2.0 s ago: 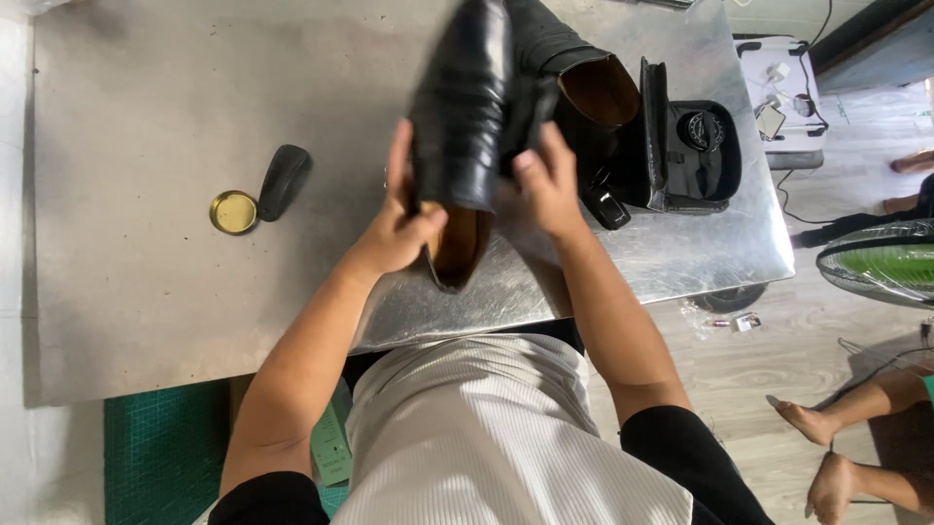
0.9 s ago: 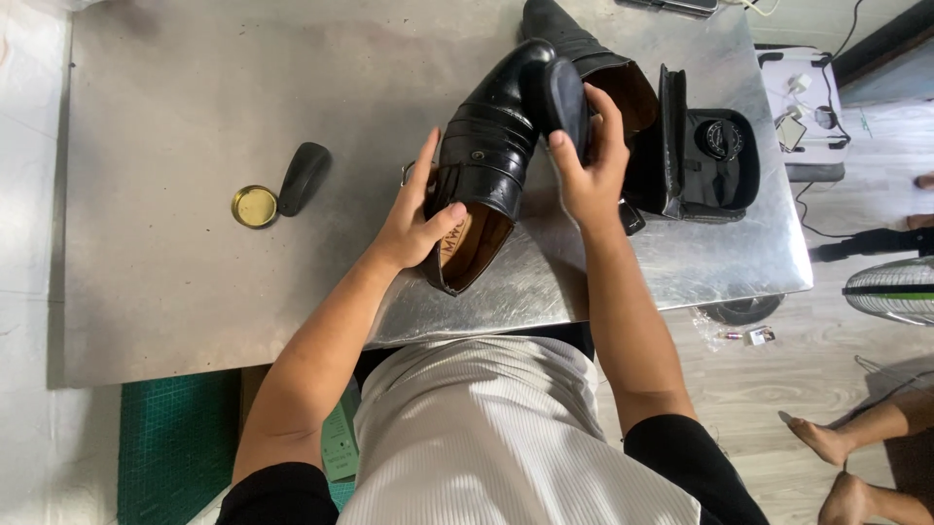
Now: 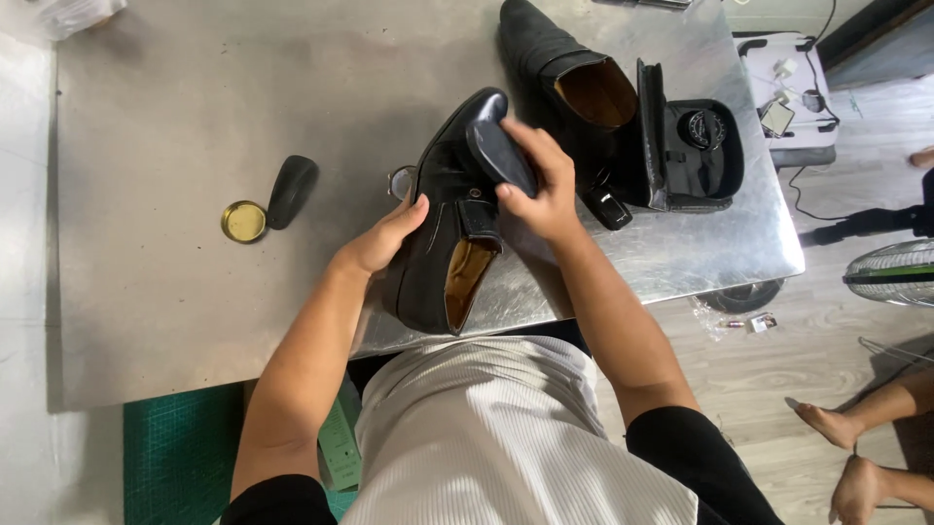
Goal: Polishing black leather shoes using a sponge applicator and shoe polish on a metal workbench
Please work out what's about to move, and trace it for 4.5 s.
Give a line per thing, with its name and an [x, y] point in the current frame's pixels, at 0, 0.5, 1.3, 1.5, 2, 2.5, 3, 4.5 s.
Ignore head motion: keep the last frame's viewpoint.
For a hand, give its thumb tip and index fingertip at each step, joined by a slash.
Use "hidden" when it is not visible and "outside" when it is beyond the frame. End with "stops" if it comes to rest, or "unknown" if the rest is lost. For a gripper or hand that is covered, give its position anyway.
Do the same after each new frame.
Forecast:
black leather shoe: [447, 216] [445, 209] [447, 197] [451, 199] [446, 201] [443, 202] [450, 204] [391, 137]
black oval shoe brush: [498, 156] [505, 119] [485, 155] [501, 124] [490, 161] [485, 152] [488, 147] [522, 103]
left hand: [425, 210]/[440, 176] [412, 189]/[459, 192] [416, 182]/[435, 151] [414, 189]/[428, 159] [418, 189]/[428, 145] [418, 187]/[427, 143] [426, 188]/[435, 143] [374, 165]/[389, 139]
right hand: [490, 195]/[502, 116] [503, 146]/[532, 95] [504, 179]/[504, 138] [494, 157]/[519, 101] [494, 196]/[490, 138] [491, 181]/[488, 124] [496, 181]/[502, 124] [525, 131]/[532, 97]

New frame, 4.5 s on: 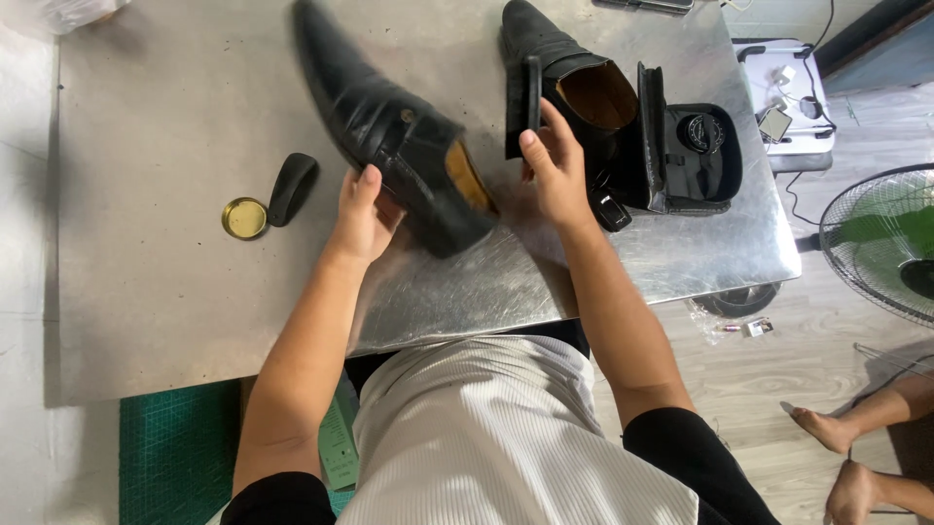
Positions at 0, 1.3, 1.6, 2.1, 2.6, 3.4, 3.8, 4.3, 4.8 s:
black leather shoe: [394, 139] [347, 129] [348, 129] [388, 137] [453, 187] [418, 152] [439, 172] [448, 200] [443, 197]
black oval shoe brush: [524, 106] [493, 128] [476, 145] [524, 107] [520, 121] [484, 146] [492, 136] [491, 166] [495, 133]
left hand: [377, 165]/[392, 141] [411, 161]/[383, 129] [412, 169]/[389, 138] [377, 159]/[390, 137] [405, 174]/[450, 203] [381, 130]/[430, 140] [408, 153]/[448, 171] [431, 182]/[457, 190] [421, 184]/[451, 197]
right hand: [526, 134]/[534, 101] [489, 164]/[522, 111] [477, 175]/[499, 120] [513, 138]/[548, 103] [513, 165]/[543, 105] [505, 171]/[502, 131] [505, 165]/[506, 117] [504, 204]/[497, 142] [494, 179]/[499, 123]

